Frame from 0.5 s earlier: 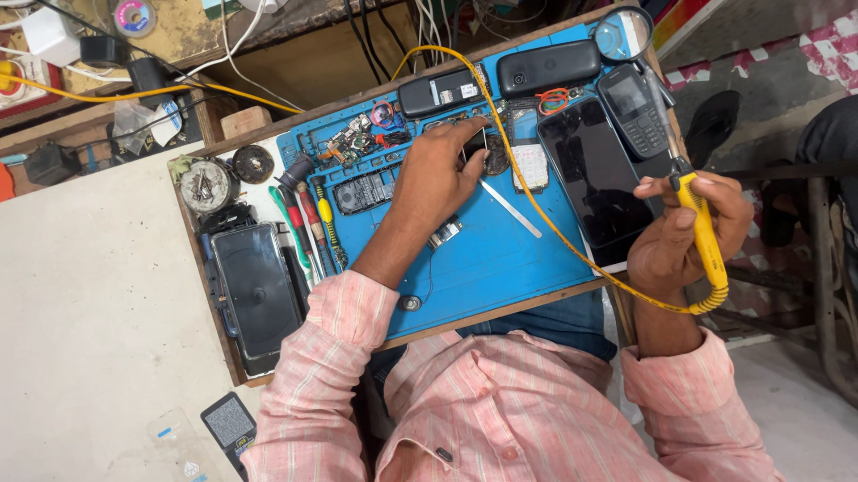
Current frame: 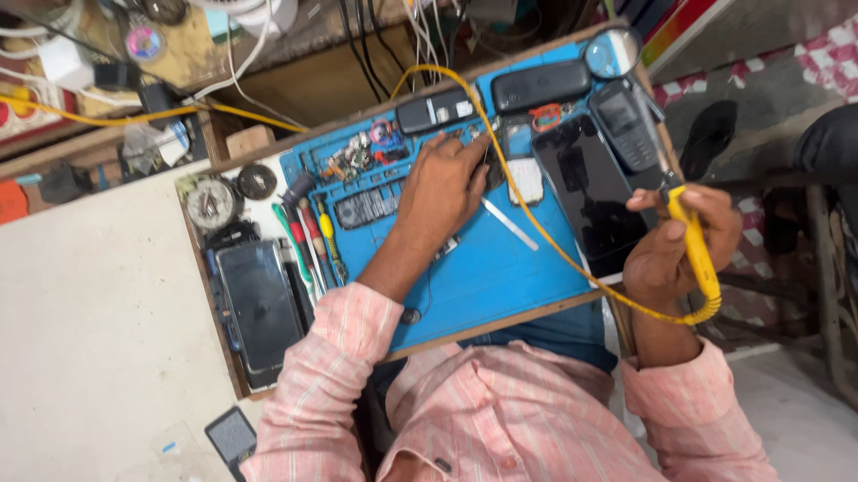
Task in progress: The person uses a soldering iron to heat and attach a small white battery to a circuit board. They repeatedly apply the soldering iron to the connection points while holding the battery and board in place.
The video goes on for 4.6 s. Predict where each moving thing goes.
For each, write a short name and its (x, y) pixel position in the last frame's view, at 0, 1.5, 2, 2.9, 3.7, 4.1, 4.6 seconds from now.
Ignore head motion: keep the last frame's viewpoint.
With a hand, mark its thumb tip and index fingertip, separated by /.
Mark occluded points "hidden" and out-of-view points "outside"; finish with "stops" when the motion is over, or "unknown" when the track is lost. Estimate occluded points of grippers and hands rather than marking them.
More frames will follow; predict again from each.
yellow soldering iron: (678, 204) (668, 209) (673, 227) outside outside (744, 48) outside
small white-framed LCD screen: hidden (430, 157) (417, 188) (377, 172) (381, 173) (378, 174) (382, 188)
left hand: (481, 171)/(485, 136) (446, 167)/(436, 124) (427, 196)/(418, 154) (386, 176)/(374, 141) (401, 196)/(374, 148) (401, 198)/(374, 151) (400, 204)/(379, 166)
right hand: (681, 217)/(699, 182) (666, 231)/(682, 198) (680, 268)/(699, 218) outside outside (787, 15)/(757, 31) outside

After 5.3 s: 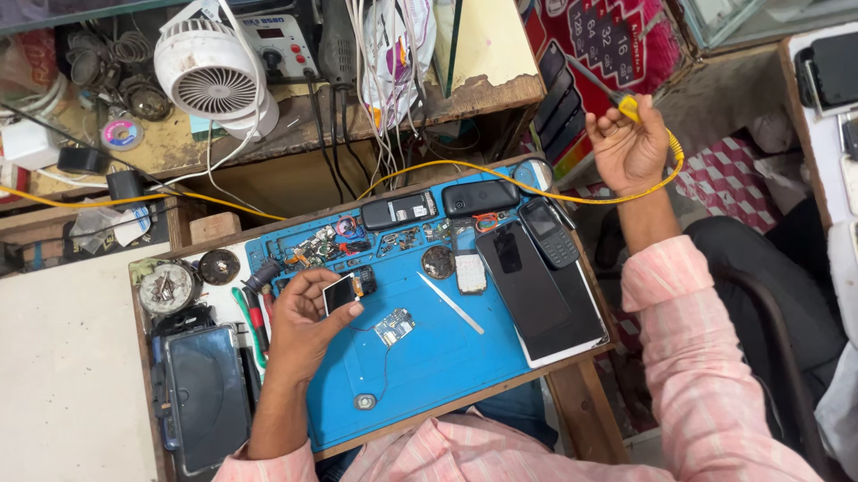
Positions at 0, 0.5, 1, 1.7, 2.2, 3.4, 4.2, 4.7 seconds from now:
yellow soldering iron: (629, 107) (584, 111) (659, 52) (570, 207) (501, 263) (480, 320) stops
small white-framed LCD screen: (342, 295) (334, 296) (330, 282) (343, 299) (353, 296) (384, 294) (390, 294) (391, 297)
left hand: (359, 310)/(339, 280) (353, 315)/(333, 286) (349, 296)/(338, 260) (365, 312)/(348, 278) (372, 314)/(356, 277) (391, 310)/(387, 274) (397, 312)/(393, 275) (397, 313)/(395, 278)
right hand: (651, 95)/(632, 98) (600, 99)/(590, 107) (691, 40)/(669, 35) (588, 207)/(574, 188) (488, 276)/(499, 249) (478, 328)/(484, 305) stops

